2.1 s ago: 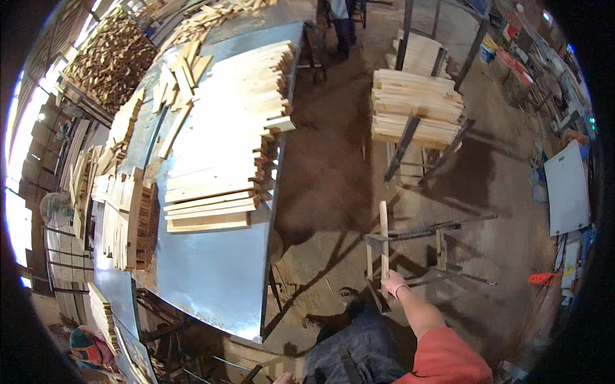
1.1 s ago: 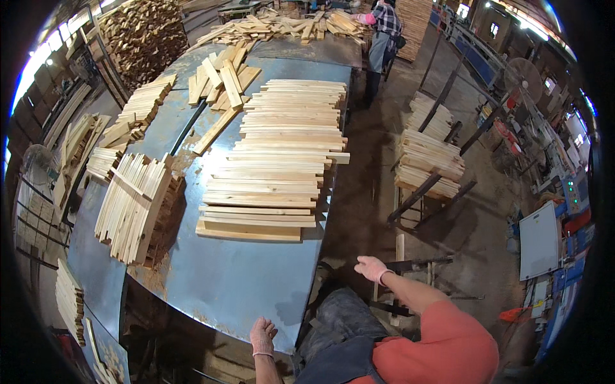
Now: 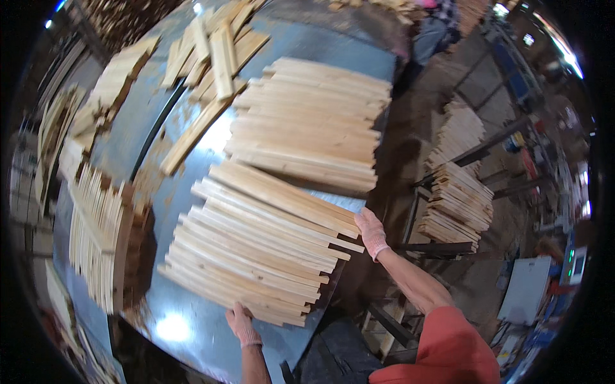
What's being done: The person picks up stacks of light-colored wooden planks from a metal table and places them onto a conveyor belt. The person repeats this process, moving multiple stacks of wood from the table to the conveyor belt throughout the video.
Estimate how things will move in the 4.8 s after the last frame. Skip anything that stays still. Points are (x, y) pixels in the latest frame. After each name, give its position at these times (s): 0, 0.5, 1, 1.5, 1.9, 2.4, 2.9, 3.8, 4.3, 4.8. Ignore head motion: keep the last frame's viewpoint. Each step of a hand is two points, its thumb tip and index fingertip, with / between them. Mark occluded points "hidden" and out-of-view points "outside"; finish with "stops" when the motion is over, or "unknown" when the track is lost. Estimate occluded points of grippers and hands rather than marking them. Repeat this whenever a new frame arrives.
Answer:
bundle of light wooden planks: (261, 245) (243, 265) (242, 267) (263, 286) (251, 326) outside outside outside outside hidden
left hand: (236, 302)/(239, 307) (211, 320)/(204, 317) (209, 312)/(206, 304) (242, 332)/(243, 321) (243, 374)/(240, 362) outside unknown
right hand: (358, 215)/(361, 211) (310, 223)/(312, 209) (279, 224)/(278, 219) (298, 244)/(298, 235) (276, 290)/(270, 280) outside unknown

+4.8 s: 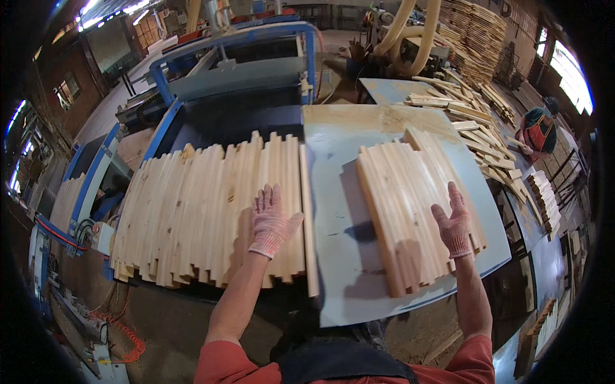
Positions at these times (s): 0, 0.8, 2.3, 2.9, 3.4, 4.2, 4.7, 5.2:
bundle of light wooden planks: (415, 213) (415, 213) (415, 213) (411, 211) (395, 221) (248, 239) (159, 223) (182, 195)
left hand: (297, 215)/(272, 186) (108, 236)/(92, 231) (291, 329)/(295, 334) (354, 277)/(331, 253) (357, 276)/(338, 253) (202, 273)/(189, 246) (141, 245)/(127, 236) (169, 245)/(170, 234)
right hand: (436, 208)/(452, 185) (337, 222)/(347, 219) (423, 257)/(423, 241) (463, 193)/(467, 197) (451, 200)/(455, 212) (301, 245)/(314, 250) (186, 232)/(200, 230) (231, 304)/(232, 305)

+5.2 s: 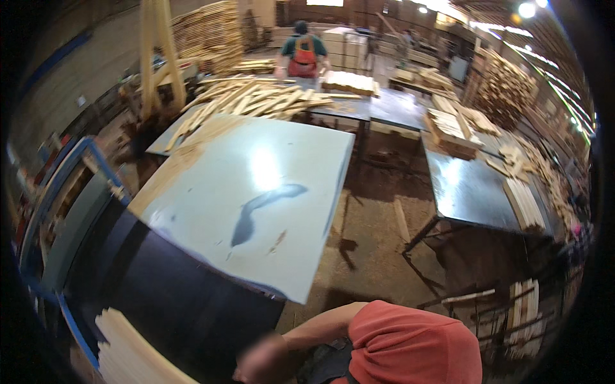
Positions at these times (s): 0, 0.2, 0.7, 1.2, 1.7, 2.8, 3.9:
left hand: outside (239, 335)/(245, 326) (361, 242)/(360, 247) (379, 203)/(378, 210) (372, 163)/(370, 166) (354, 106)/(350, 108) (337, 94)/(331, 94)
right hand: (256, 376)/(257, 376) (318, 323)/(316, 322) (416, 284)/(415, 286) (411, 258)/(410, 263) (407, 192)/(406, 199) (387, 118)/(389, 123) (372, 96)/(374, 98)

